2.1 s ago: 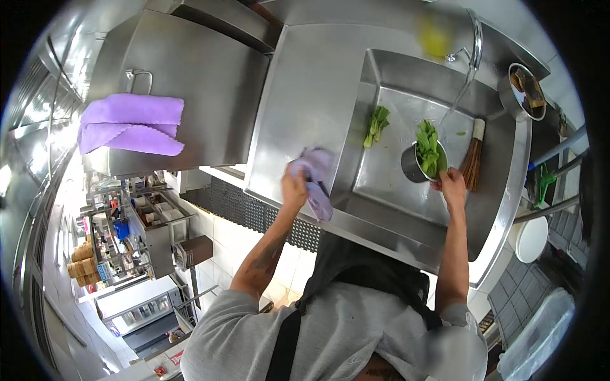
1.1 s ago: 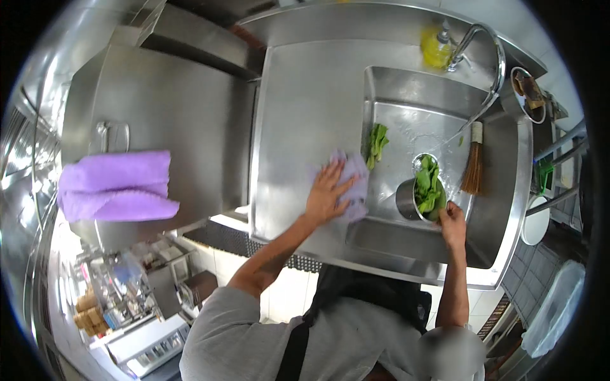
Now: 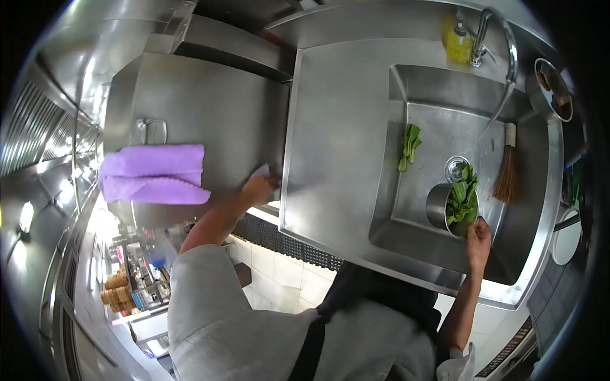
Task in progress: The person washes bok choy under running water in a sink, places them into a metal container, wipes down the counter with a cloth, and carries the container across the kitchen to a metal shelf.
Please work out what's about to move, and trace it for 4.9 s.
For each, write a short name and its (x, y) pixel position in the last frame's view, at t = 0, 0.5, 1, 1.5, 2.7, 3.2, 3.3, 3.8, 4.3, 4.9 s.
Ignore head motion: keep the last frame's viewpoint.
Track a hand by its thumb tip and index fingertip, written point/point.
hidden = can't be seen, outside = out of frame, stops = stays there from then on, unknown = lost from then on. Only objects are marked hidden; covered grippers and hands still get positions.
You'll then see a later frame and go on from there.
small lavender cloth: (261, 175) (296, 210) (322, 199) stops
metal container of bok choy: (452, 207) (452, 203) (335, 147) stops
large bok choy stalk: (410, 146) (410, 146) (410, 146) (414, 137) (498, 114) (492, 124) (494, 141) (483, 212) (418, 176) (333, 135)
left hand: (272, 190)/(277, 182) (296, 217)/(294, 206) (317, 165)/(316, 161) (421, 151)/(417, 141) (483, 123)/(482, 119) (502, 128)/(503, 137) (499, 124)/(502, 131) (454, 201)/(451, 195) (424, 175)/(422, 172) (332, 134)/(327, 136)
right hand: (470, 224)/(472, 232) (472, 219)/(476, 223) (414, 160)/(410, 156) (457, 150)/(457, 150) (490, 119)/(485, 120) (490, 139)/(483, 146) (498, 154)/(490, 164) (484, 217)/(483, 221) (455, 198)/(455, 200) (429, 162)/(429, 162)

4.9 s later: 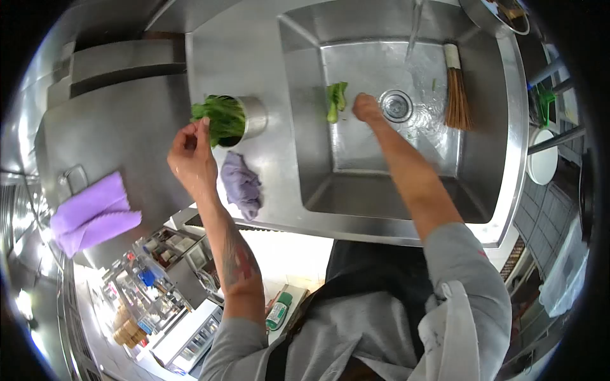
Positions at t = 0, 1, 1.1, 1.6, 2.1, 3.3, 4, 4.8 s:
small bok choy piece: hidden (434, 39) (449, 56) (433, 50) (414, 83) (463, 66) (459, 50) (402, 37)
leafy bok choy sprig: hidden hidden hidden (342, 91) (337, 91) (411, 35) (408, 35) (379, 38)
left hand: (208, 120)/(207, 123) (425, 44)/(428, 50) (431, 50)/(432, 56) (336, 94)/(332, 91) (351, 103)/(342, 96) (418, 33)/(426, 33) (416, 31)/(421, 30) (342, 98)/(329, 99)
right hand: (357, 104)/(359, 103) (427, 83)/(425, 84) (447, 94)/(446, 90) (421, 54)/(425, 50) (410, 86)/(409, 86) (430, 58)/(429, 61) (426, 43)/(422, 50) (381, 44)/(376, 43)

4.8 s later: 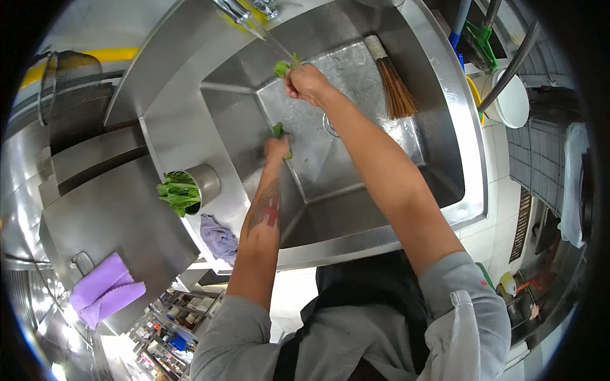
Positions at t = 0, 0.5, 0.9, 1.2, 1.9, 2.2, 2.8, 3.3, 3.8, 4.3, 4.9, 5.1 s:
small lavender cloth: (218, 239) (218, 239) (218, 239) (218, 239) (218, 239) (218, 239) (218, 239) (218, 239) (214, 232) (231, 172) (221, 249) (210, 239)
metal container of bok choy: (194, 188) (194, 188) (194, 188) (194, 188) (194, 188) (194, 188) (194, 188) (194, 188) (194, 188) (194, 188) (189, 188) (218, 174)
small bok choy piece: (295, 62) (360, 71) hidden hidden hidden hidden hidden hidden hidden hidden hidden hidden
leafy bok choy sprig: (283, 70) (355, 74) (331, 68) (378, 108) (335, 36) (312, 40) (268, 183) (160, 215) hidden hidden hidden hidden
bok choy stalk: (281, 138) (313, 71) (309, 62) (349, 100) (295, 71) (308, 49) (271, 185) (161, 222) hidden hidden hidden hidden
left hand: (285, 134)/(276, 138) (317, 81)/(322, 77) (313, 62)/(318, 62) (315, 45)/(323, 43) (287, 46)/(302, 51) (319, 44)/(328, 52) (275, 205)/(288, 189) (172, 210)/(170, 208) (221, 237)/(203, 232) (216, 190)/(213, 183) (222, 242)/(197, 248) (213, 233)/(185, 235)
right hand: (286, 75)/(282, 75) (340, 77)/(347, 86) (320, 81)/(327, 78) (371, 120)/(378, 114) (322, 49)/(331, 50) (327, 69)/(339, 64) (278, 210)/(285, 197) (171, 228)/(172, 206) (303, 56)/(298, 56) (292, 78)/(290, 79) (186, 182)/(194, 171) (224, 176)/(224, 160)

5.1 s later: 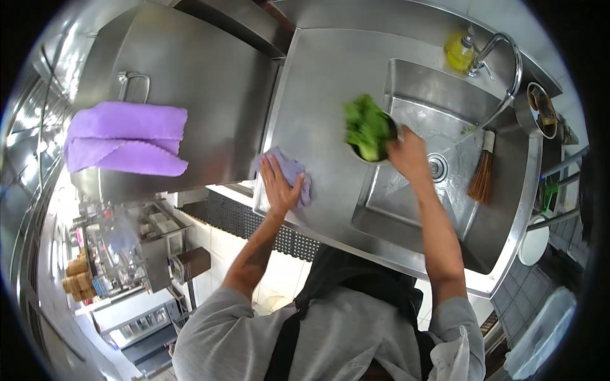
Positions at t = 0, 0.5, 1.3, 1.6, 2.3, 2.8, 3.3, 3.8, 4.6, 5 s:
small lavender cloth: (284, 175) (333, 54) (386, 99) (316, 188) (438, 66) (393, 197) (407, 174) (453, 153) (468, 142) (470, 148)
metal container of bok choy: (373, 134) (452, 209) (468, 225) (469, 226) (463, 224) (426, 75) (381, 36) stops
left hand: (304, 173)/(273, 155) (343, 64)/(337, 38) (381, 98)/(377, 79) (329, 195)/(306, 171) (444, 74)/(444, 59) (393, 197)/(391, 189) (410, 170)/(411, 168) (467, 151)/(466, 137) (482, 124)/(477, 129) (493, 136)/(488, 136)
right hand: (395, 143)/(399, 131) (461, 227)/(463, 223) (476, 240)/(476, 235) (476, 243)/(476, 238) (470, 240)/(470, 236) (442, 88)/(447, 90) (455, 98)/(444, 104) (468, 146)/(467, 144) (474, 159)/(479, 149) (491, 136)/(480, 129)

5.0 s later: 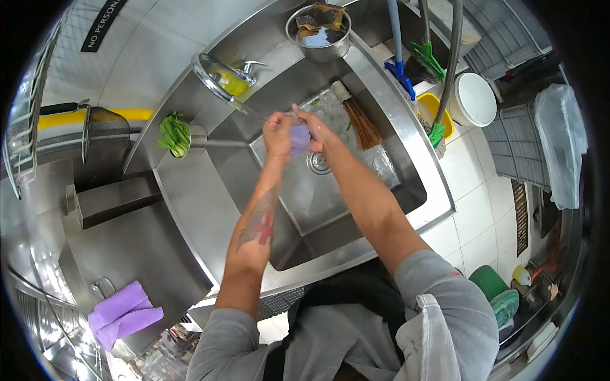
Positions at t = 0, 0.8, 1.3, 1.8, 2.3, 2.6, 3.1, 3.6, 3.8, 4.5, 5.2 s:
small lavender cloth: (299, 136) (289, 140) (290, 135) (285, 134) (279, 134) (321, 183) (326, 199) (329, 209) (331, 215) (240, 301) (235, 285)
left hand: (291, 115)/(290, 119) (286, 111)/(287, 122) (280, 110)/(281, 112) (275, 106)/(276, 110) (273, 116)/(273, 108) (315, 149)/(317, 148) (308, 174)/(310, 167) (304, 211)/(309, 205) (301, 190)/(294, 176) (191, 315)/(194, 313) (235, 288)/(212, 291)
right hand: (299, 109)/(288, 116) (307, 109)/(302, 99) (245, 59)/(240, 60) (243, 55)/(239, 59) (241, 64)/(240, 63) (318, 148)/(300, 162) (318, 207)/(316, 204) (320, 261)/(315, 241) (329, 230)/(333, 201) (250, 270)/(251, 250) (322, 225)/(326, 204)

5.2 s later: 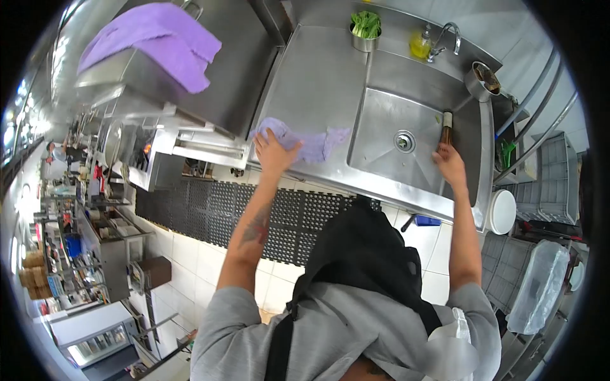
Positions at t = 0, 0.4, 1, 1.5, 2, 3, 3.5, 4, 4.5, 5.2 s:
small lavender cloth: (300, 142) (308, 66) (313, 74) (358, 192) (436, 199) (495, 114) (495, 136) (480, 76) (451, 64) (479, 66)
metal bowl of sponges: (482, 81) (482, 81) (482, 81) (482, 81) (482, 81) (482, 81) (481, 82) (425, 99) (404, 113) (406, 111)
left hand: (301, 142)/(266, 128) (329, 71)/(301, 53) (316, 90)/(319, 67) (348, 205)/(354, 184) (311, 173)/(311, 149) (431, 128)/(430, 126) (481, 77)/(475, 72) (419, 93)/(416, 82) (394, 109)/(394, 95) (396, 105)/(394, 92)
right hand: (433, 153)/(441, 145) (432, 133)/(433, 129) (422, 173)/(425, 169) (356, 190)/(350, 183) (425, 219)/(433, 206) (499, 118)/(501, 115) (485, 137)/(498, 133) (466, 74)/(471, 75) (438, 71)/(439, 63) (485, 58)/(489, 68)

